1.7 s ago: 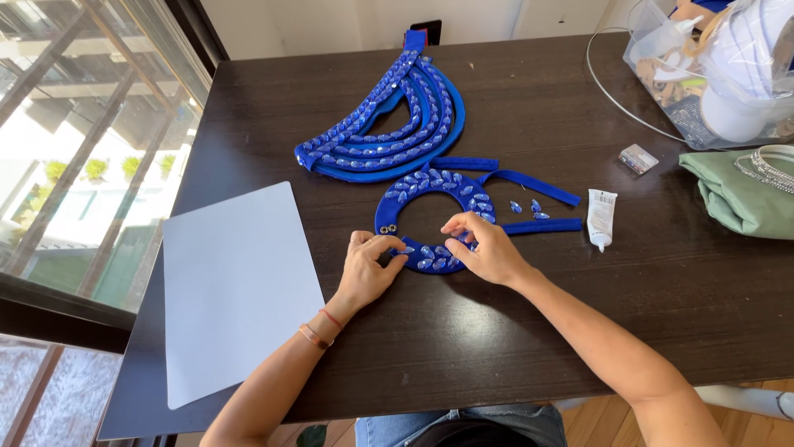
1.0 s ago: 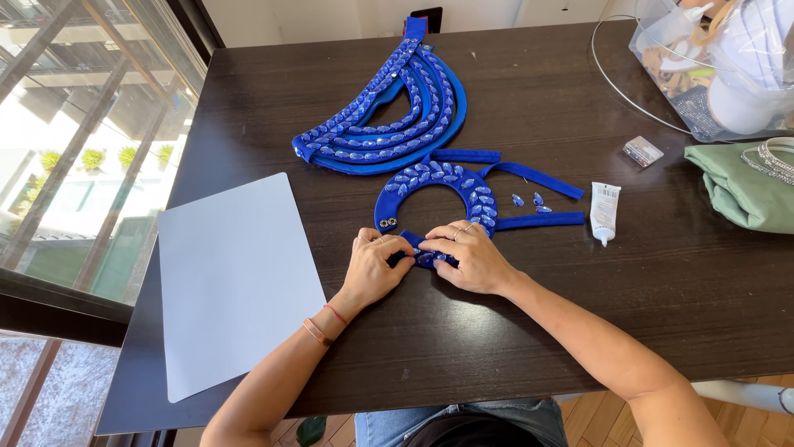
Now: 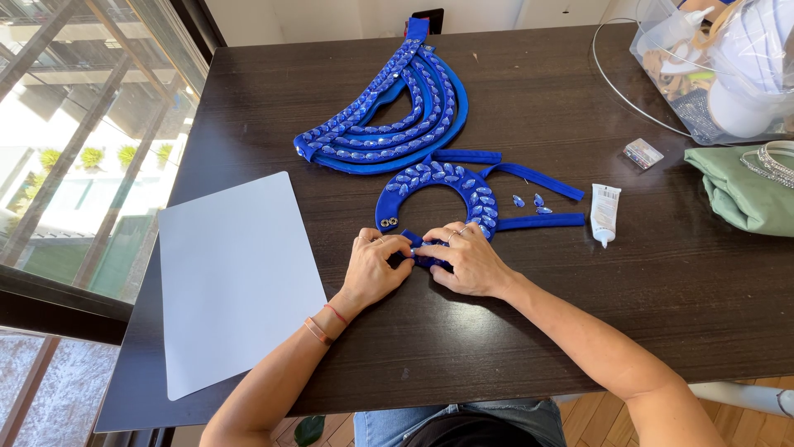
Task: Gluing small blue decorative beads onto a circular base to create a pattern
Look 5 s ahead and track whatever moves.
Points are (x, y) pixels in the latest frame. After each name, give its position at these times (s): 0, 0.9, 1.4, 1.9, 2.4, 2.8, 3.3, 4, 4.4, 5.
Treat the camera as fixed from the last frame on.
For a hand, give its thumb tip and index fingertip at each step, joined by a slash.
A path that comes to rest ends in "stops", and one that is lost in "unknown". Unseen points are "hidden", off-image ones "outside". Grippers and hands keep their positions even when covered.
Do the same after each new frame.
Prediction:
white glue tube: (604, 212) (604, 212) (604, 212) (604, 212) (604, 212) (604, 212) (604, 212) (604, 212) (601, 200) (559, 209)
blue teardrop bead: (519, 200) (519, 200) (519, 200) (512, 198) (505, 197) (500, 195) (413, 242) (376, 214) (379, 221) (479, 245)
left hand: (409, 262)/(408, 256) (407, 263)/(412, 244) (409, 261)/(410, 251) (408, 259)/(407, 246) (411, 255)/(407, 250) (403, 236)/(402, 227) (425, 246)/(426, 235) (382, 222)/(378, 205) (384, 230)/(379, 211) (482, 255)/(475, 239)
right hand: (430, 268)/(419, 255) (499, 208)/(493, 187) (540, 190)/(541, 168) (513, 200)/(513, 194) (514, 202)/(511, 193) (501, 198)/(501, 187) (423, 248)/(426, 254) (580, 212)/(624, 182) (606, 205)/(598, 187) (611, 168)/(565, 197)

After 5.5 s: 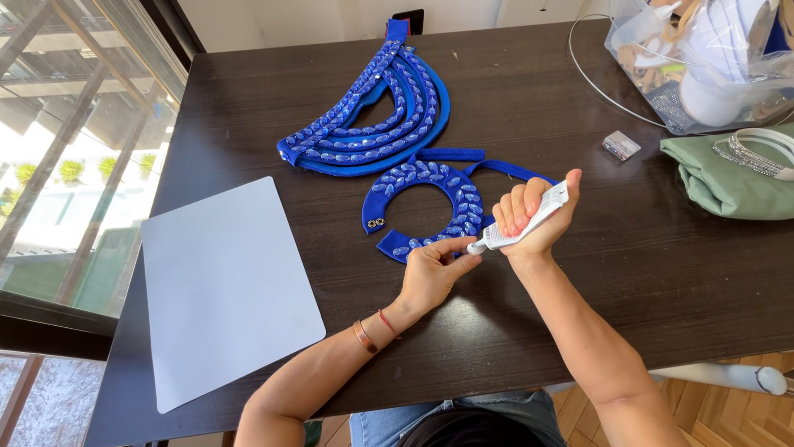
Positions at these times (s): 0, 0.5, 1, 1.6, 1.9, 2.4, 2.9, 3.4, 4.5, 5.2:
white glue tube: (527, 219) (524, 219) (527, 220) (538, 215) (580, 193) (597, 208) stops
blue teardrop bead: (474, 248) (471, 247) (473, 247) (468, 243) (466, 246) (452, 233) (446, 229) (452, 220) (401, 238) (398, 237)
left hand: (478, 259)/(470, 242) (475, 256)/(467, 239) (477, 258)/(469, 241) (474, 253)/(465, 237) (469, 260)/(459, 244) (457, 243)/(445, 225) (456, 240)/(444, 219) (439, 223)/(436, 200) (395, 240)/(403, 227) (396, 246)/(403, 232)
right hand: (582, 176)/(535, 215) (573, 178)/(527, 219) (579, 179)/(531, 219) (593, 176)/(543, 213) (587, 160)/(591, 169) (454, 246)/(447, 216) (454, 233)/(452, 219) (460, 212)/(453, 212) (434, 210)/(426, 207) (421, 239)/(401, 237)

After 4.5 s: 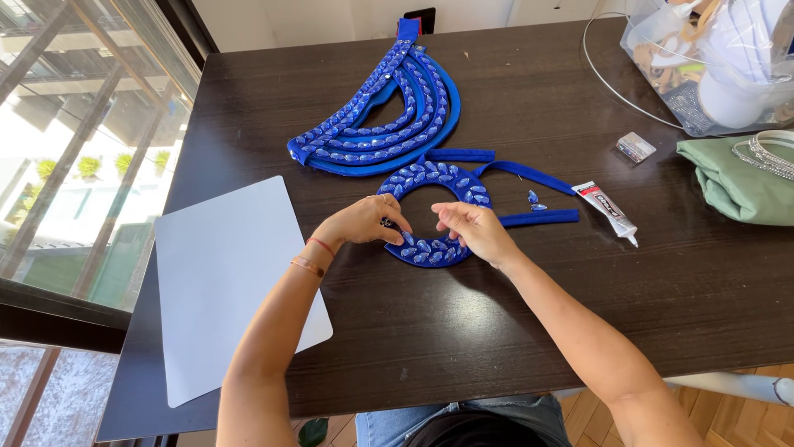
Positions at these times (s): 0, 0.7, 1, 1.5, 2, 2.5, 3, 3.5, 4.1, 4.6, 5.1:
left hand: (402, 241)/(410, 228) (403, 246)/(411, 232) (401, 247)/(411, 232) (387, 233)/(394, 223) (391, 248)/(401, 237) (387, 216)/(380, 212) (464, 220)/(471, 222) (256, 157)/(289, 158) (423, 198)/(415, 183) (497, 296)/(499, 297) (525, 287)/(523, 280)
right hand: (442, 211)/(433, 208) (428, 240)/(408, 238) (427, 244)/(409, 243) (429, 236)/(412, 230) (425, 246)/(416, 242) (421, 241)/(409, 239) (533, 149)/(526, 191) (533, 200)/(534, 188) (528, 200)/(527, 195) (536, 212)/(535, 206) (545, 231)/(541, 227)

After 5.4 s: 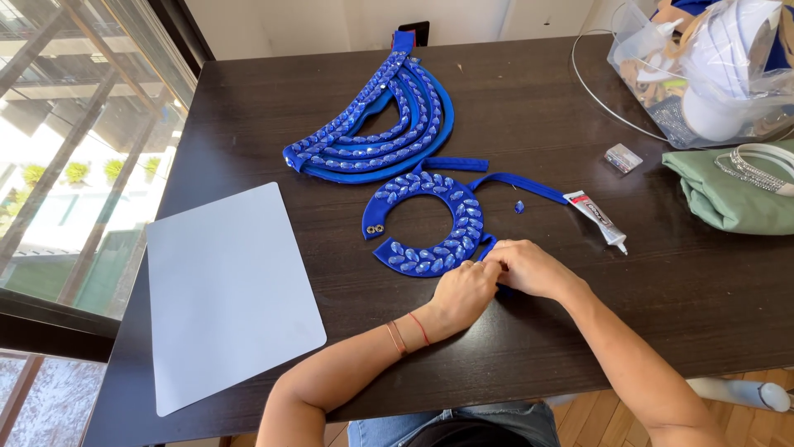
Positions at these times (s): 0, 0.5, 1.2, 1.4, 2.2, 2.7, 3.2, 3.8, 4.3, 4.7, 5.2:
white glue tube: (598, 220) (598, 220) (598, 220) (598, 220) (588, 207) (533, 197) (527, 238) (521, 242) (518, 247) (524, 245) (525, 247)
blue teardrop bead: hidden hidden hidden (476, 285) (464, 244) (462, 236) stops
left hand: (491, 284)/(488, 276) (471, 272)/(472, 269) (484, 285)/(488, 276) (477, 274)/(491, 261) (466, 247)/(463, 231) (462, 246)/(443, 200) (462, 246)/(437, 202) stops
right hand: (493, 279)/(488, 273) (487, 317)/(495, 305) (480, 406)/(484, 405) (480, 289)/(478, 282) (579, 219)/(597, 194) (531, 199)/(526, 180) (497, 230)/(507, 220) (491, 229)/(499, 226) (493, 231)/(499, 231) (501, 229)/(507, 229) (504, 232)/(509, 230)

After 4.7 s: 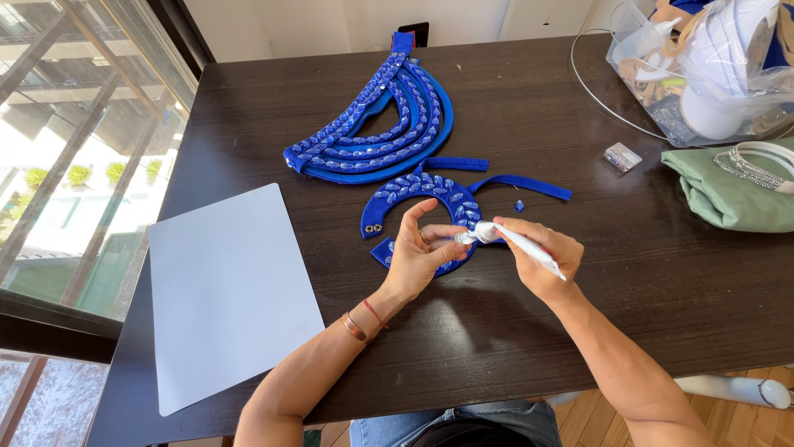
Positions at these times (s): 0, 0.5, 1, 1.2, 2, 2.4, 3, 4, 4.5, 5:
white glue tube: (522, 246) (524, 248) (528, 248) (532, 208) (597, 210) stops
blue teardrop bead: (463, 237) (463, 238) (460, 235) (462, 237) (396, 218) (406, 229) (412, 232) (384, 247) (382, 252) (377, 251)
left hand: (461, 248)/(434, 203) (461, 247)/(435, 203) (459, 245)/(432, 202) (461, 246)/(433, 203) (396, 227)/(365, 185) (406, 238)/(378, 205) (415, 240)/(406, 224) (382, 254)/(377, 244) (377, 260)/(374, 249) (377, 259)/(373, 249)
right hand: (499, 230)/(505, 229) (502, 232)/(507, 231) (505, 230)/(509, 229) (508, 215)/(520, 190) (528, 199)/(529, 178) (419, 250)/(432, 195) (418, 240)/(435, 194) (416, 226)/(430, 200) (419, 247)/(389, 233) (409, 259)/(382, 255)

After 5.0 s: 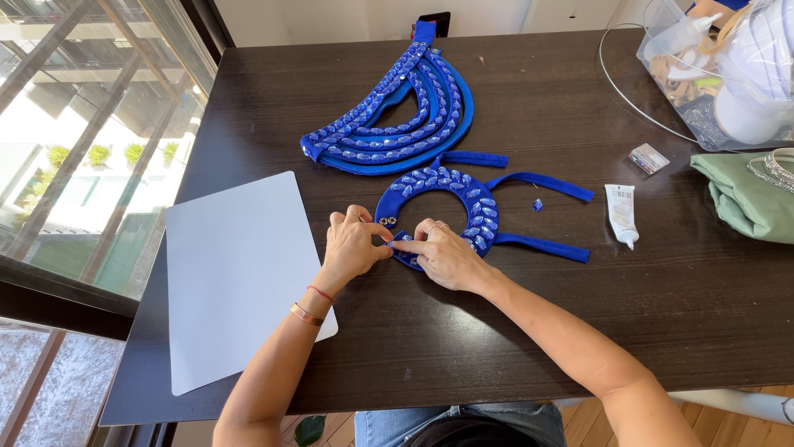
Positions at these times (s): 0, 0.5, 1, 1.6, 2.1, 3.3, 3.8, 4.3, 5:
blue beaded ring collar with straps: (480, 195) (480, 195) (480, 195) (480, 195) (480, 194) (456, 252) (449, 265) (443, 263) (443, 261)
blue teardrop bead: (537, 204) (537, 204) (537, 204) (537, 204) (537, 204) hidden hidden hidden (514, 233)
left hand: (391, 253)/(388, 242) (384, 251)/(384, 235) (391, 246)/(391, 243) (394, 245)/(397, 240) (418, 263)/(396, 258) (404, 233)/(369, 213) (404, 221)/(393, 189) (423, 202)/(412, 172) (438, 296)/(430, 291)
right hand: (424, 254)/(397, 249) (424, 246)/(399, 238) (450, 221)/(426, 213) (487, 188)/(466, 173) (476, 200)/(490, 173) (523, 212)/(527, 200) (520, 315)/(521, 304) (502, 404)/(506, 409) (521, 231)/(516, 223)

